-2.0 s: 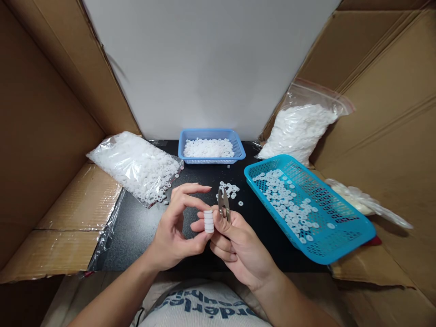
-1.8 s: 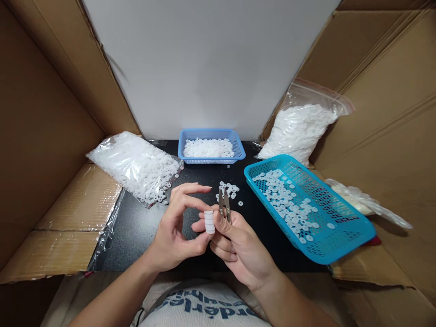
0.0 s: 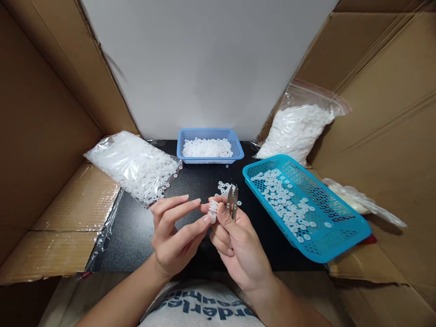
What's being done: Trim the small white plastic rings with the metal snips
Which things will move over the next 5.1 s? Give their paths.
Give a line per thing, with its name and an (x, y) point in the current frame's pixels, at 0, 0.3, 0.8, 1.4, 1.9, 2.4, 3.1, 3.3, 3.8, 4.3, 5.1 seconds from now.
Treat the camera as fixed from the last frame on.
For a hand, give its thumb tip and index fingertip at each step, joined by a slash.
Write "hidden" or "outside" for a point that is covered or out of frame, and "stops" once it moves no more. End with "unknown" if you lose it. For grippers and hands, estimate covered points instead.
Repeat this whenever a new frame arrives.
metal snips: (232, 202) (230, 201) (310, 192) (228, 203) (222, 188) (217, 179) (217, 178) (219, 186) (210, 147) (161, 193) (201, 200)
stack of white plastic rings: (213, 212) (213, 210) (205, 218) (207, 213) (206, 205) (203, 191) (208, 191) (204, 198) hidden hidden hidden
left hand: (206, 219)/(211, 220) (208, 212)/(207, 212) (208, 222)/(198, 215) (205, 214)/(200, 211) (203, 207)/(204, 204) (205, 194)/(203, 189) (209, 193)/(207, 189) (205, 199)/(205, 197) (155, 206)/(165, 201) (165, 203)/(162, 194) (170, 221)/(168, 217)
right hand: (217, 202)/(212, 201) (215, 199)/(209, 199) (295, 184)/(292, 186) (209, 208)/(205, 210) (213, 190)/(210, 200) (204, 179)/(206, 188) (210, 177)/(209, 187) (202, 188)/(204, 195) (195, 145)/(198, 145) (152, 198)/(152, 189) (192, 201)/(187, 202)

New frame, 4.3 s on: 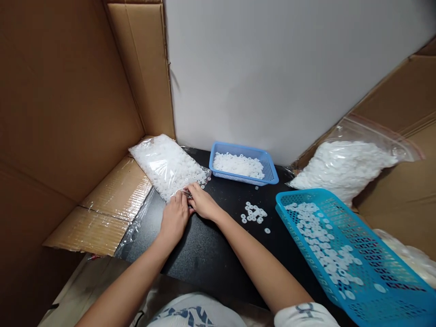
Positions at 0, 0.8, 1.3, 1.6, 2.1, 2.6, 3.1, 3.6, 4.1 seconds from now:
metal snips: (189, 194) (230, 212) (224, 210) (219, 215) (210, 224) (218, 222) (215, 227) (211, 210) (226, 206)
left hand: (191, 206)/(190, 196) (197, 225)/(196, 220) (197, 226)/(194, 227) (194, 226)/(193, 229) (201, 227)/(202, 233) (200, 227)/(201, 232) (193, 215)/(196, 217) (197, 216)/(200, 216) (202, 219)/(201, 218)
right hand: (181, 198)/(181, 189) (221, 211)/(214, 210) (210, 212)/(209, 214) (208, 217)/(206, 223) (206, 222)/(202, 226) (208, 221)/(209, 225) (209, 226)/(207, 227) (200, 211)/(200, 207) (209, 206)/(211, 205)

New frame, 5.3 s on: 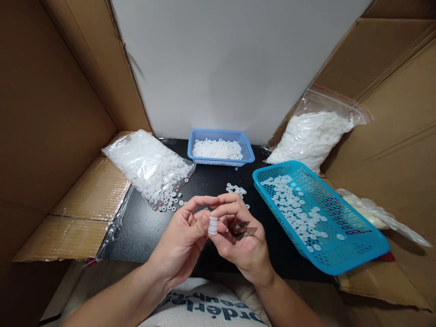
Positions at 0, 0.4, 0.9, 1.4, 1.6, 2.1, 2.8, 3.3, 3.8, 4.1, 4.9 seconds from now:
metal snips: (243, 230) (244, 230) (241, 230) (241, 230) (241, 230) (241, 231) (246, 226) (262, 229) (232, 231) (221, 233) (219, 238)
stack of white plastic rings: (213, 225) (214, 226) (213, 227) (214, 228) (215, 230) (216, 225) (204, 225) (204, 222) (205, 224) (207, 228) (209, 230)
left hand: (218, 214)/(218, 203) (211, 209)/(217, 201) (210, 209)/(221, 202) (212, 214)/(218, 207) (221, 220)/(223, 208) (223, 236)/(219, 212) (213, 233)/(204, 213) (213, 231)/(205, 212) (215, 233)/(206, 214) (219, 240)/(209, 218) (222, 240)/(212, 219)
right hand: (207, 224)/(208, 220) (209, 226)/(211, 219) (206, 228)/(210, 221) (207, 227)/(211, 222) (205, 227)/(210, 224) (208, 229)/(213, 220) (245, 242)/(215, 204) (235, 216)/(226, 201) (234, 239)/(226, 197) (228, 230)/(220, 215) (228, 233)/(212, 224)

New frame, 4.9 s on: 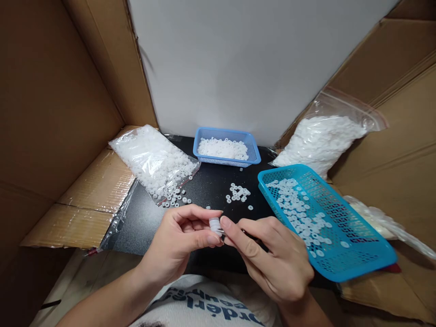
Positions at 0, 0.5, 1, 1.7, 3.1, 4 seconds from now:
metal snips: (225, 234) (224, 233) (223, 235) (220, 238) (217, 229) (218, 229)
stack of white plastic rings: (215, 226) (213, 227) (214, 228) (214, 231) (204, 226) (206, 230)
left hand: (229, 236)/(219, 215) (226, 237)/(217, 215) (227, 238)/(218, 216) (228, 242)/(219, 219) (209, 225)/(207, 236) (210, 228)/(209, 243)

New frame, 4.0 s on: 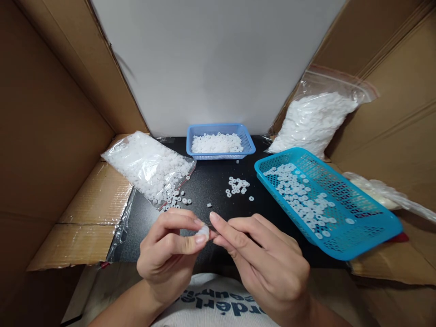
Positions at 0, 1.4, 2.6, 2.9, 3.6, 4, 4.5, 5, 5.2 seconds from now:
metal snips: (215, 231) (235, 214) (246, 234) (246, 233) (247, 225) (234, 229) (220, 232) stops
stack of white plastic rings: (203, 233) (211, 223) (216, 219) (215, 217) (212, 226) stops
left hand: (208, 230)/(207, 246) (224, 234)/(214, 216) (221, 216)/(216, 211) (213, 213)/(209, 215) (217, 227)/(212, 202) (218, 232)/(203, 224) (214, 230)/(200, 231) (212, 225)/(205, 237) (212, 226)/(206, 238)
right hand: (224, 230)/(209, 215) (214, 214)/(218, 223) (223, 219)/(218, 223) (226, 220)/(216, 219) (232, 238)/(210, 203) (239, 242)/(218, 211) (225, 235)/(213, 229) stops

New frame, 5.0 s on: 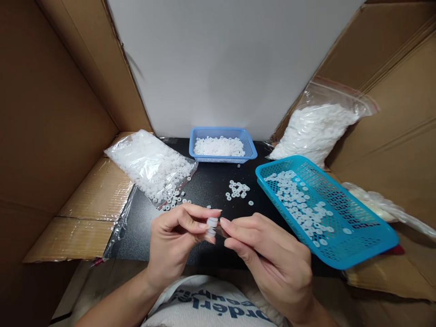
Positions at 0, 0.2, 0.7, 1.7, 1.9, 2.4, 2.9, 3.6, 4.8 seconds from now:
metal snips: (222, 232) (222, 232) (222, 232) (221, 234) (221, 234) (222, 233) (222, 234) (223, 232) (260, 235)
left hand: (214, 224)/(206, 236) (214, 226)/(208, 236) (213, 225)/(208, 238) (214, 226)/(211, 240) (214, 226)/(212, 237) (213, 227)/(215, 239) (213, 226)/(214, 238) (220, 227)/(205, 213) (223, 230)/(210, 210)
right hand: (227, 236)/(215, 228) (229, 235)/(214, 226) (228, 235)/(213, 228) (229, 238)/(214, 233) (228, 237)/(216, 232) (228, 236)/(217, 231) (231, 237)/(218, 232) (230, 235)/(217, 230) (234, 224)/(222, 221)

